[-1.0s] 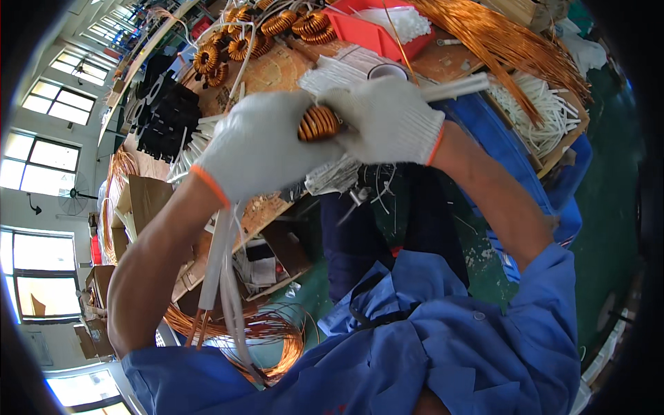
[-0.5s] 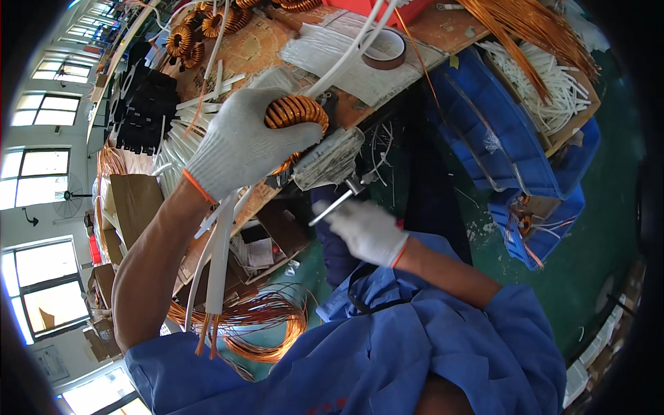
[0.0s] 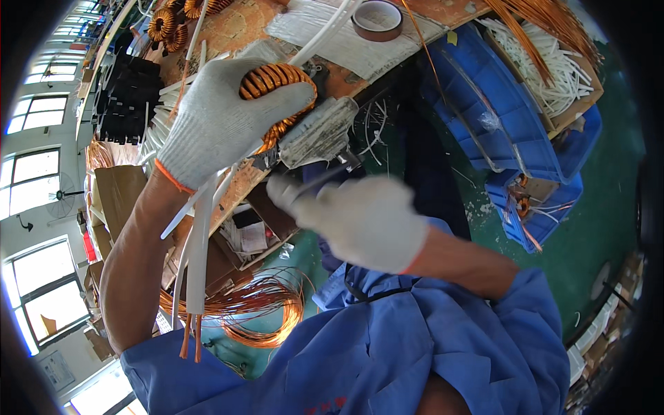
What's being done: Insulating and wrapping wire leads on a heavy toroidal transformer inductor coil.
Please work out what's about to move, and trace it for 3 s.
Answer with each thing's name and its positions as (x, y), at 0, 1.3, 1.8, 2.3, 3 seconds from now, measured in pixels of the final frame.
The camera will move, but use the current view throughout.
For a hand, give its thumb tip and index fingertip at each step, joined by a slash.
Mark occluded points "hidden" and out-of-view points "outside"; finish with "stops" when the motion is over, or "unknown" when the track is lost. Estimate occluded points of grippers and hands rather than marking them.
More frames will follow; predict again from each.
copper toroidal coil with white sleeved leads: (276, 95) (276, 97) (276, 95) (271, 95) (270, 113)
metal vise handle: (324, 177) (360, 151) stops
left hand: (306, 97)/(278, 93) (303, 102)/(287, 96) (300, 104)/(287, 96) (287, 111)/(257, 81) (261, 169)/(249, 145)
right hand: (326, 212)/(286, 177) (326, 39)/(320, 39) (341, 48)/(326, 43) (356, 147)/(356, 144) (424, 99)/(438, 68)

